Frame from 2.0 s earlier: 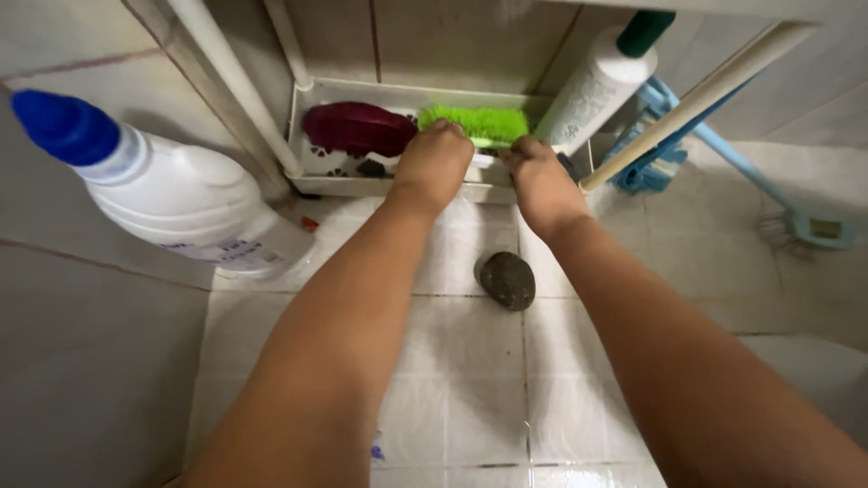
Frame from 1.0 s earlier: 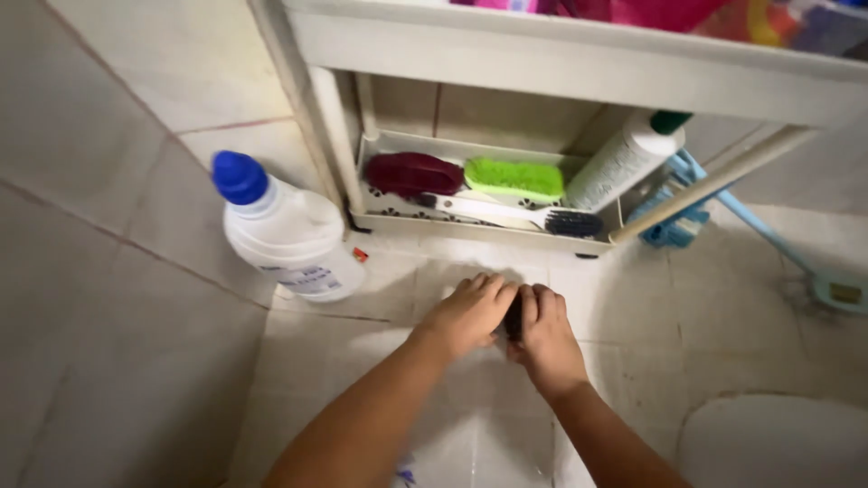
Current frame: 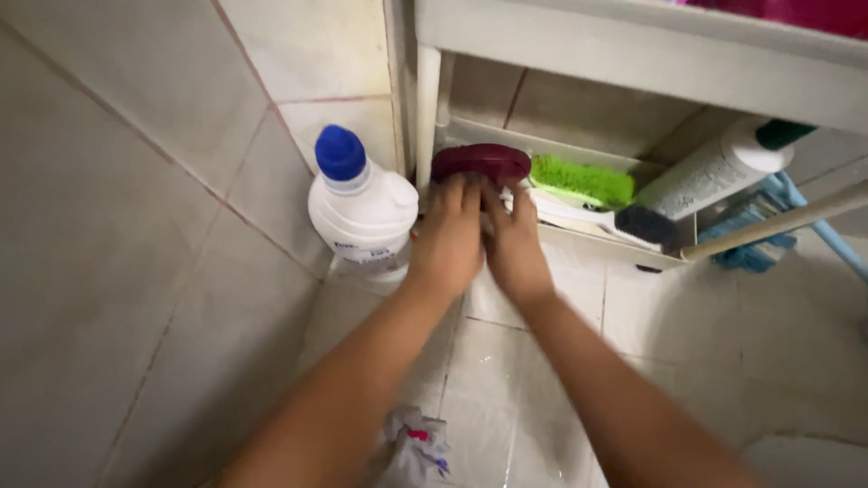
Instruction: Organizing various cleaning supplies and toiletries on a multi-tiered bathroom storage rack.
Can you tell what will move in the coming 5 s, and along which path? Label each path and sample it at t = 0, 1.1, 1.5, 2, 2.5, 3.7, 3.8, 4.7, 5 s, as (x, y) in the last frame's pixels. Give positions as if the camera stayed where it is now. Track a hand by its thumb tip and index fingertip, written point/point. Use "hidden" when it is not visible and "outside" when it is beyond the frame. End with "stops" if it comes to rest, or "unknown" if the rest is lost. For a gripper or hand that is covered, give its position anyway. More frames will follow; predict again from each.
crumpled white wrapper: (414, 447) (500, 443) (678, 402) hidden hidden hidden hidden hidden hidden
left hand: (471, 240)/(472, 196) outside/(522, 436) (791, 436)/(822, 423) unknown
right hand: (478, 228)/(490, 186) (542, 467)/(531, 443) outside unknown

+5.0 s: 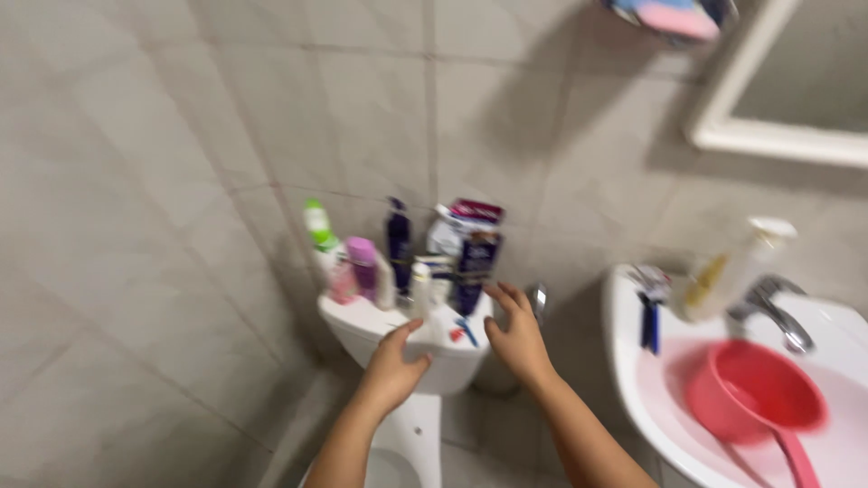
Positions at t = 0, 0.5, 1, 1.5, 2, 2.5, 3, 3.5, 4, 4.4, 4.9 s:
Head & Shoulders refill pouch: (461, 237) (461, 237) (453, 275) (439, 281) (407, 263) (340, 227) (191, 285) outside outside outside outside
left hand: (427, 355)/(419, 319) (381, 322)/(376, 290) (423, 275)/(412, 251) (416, 287)/(410, 275) (377, 260)/(373, 254) (297, 231)/(292, 224) (120, 296)/(114, 287) outside outside outside outside
right hand: (490, 321)/(487, 287) (488, 261)/(487, 238) (497, 285)/(500, 275) (464, 287)/(470, 288) (440, 252)/(442, 249) (378, 201)/(382, 201) (240, 240)/(250, 240) outside outside outside outside

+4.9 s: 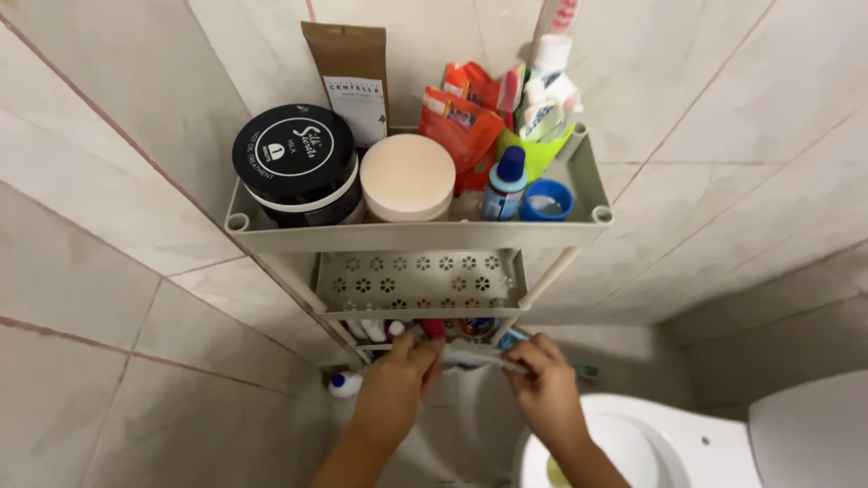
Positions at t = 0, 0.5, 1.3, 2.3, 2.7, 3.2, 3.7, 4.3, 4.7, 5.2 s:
Head & Shoulders refill pouch: (468, 358) (478, 270) hidden (518, 289) stops
left hand: (432, 364)/(437, 345) (450, 264)/(447, 259) (454, 267)/(449, 262) (652, 448)/(663, 409) outside outside outside outside outside (558, 430)/(554, 417)
right hand: (507, 362)/(509, 356) (485, 296)/(511, 263) (486, 276)/(485, 264) outside/(847, 417) outside outside outside outside outside (593, 435)/(599, 417)

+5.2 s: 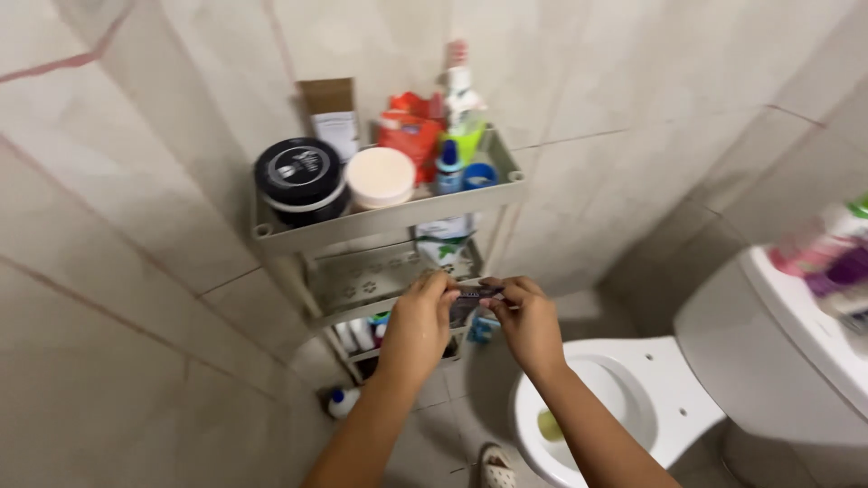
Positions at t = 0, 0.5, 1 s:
dark purple hair product tube: (465, 301) (366, 274) (376, 285)
left hand: (452, 291)/(450, 287) (359, 291)/(359, 288) (371, 284)/(368, 285)
right hand: (487, 301)/(488, 289) (391, 291)/(390, 275) (405, 281)/(409, 278)

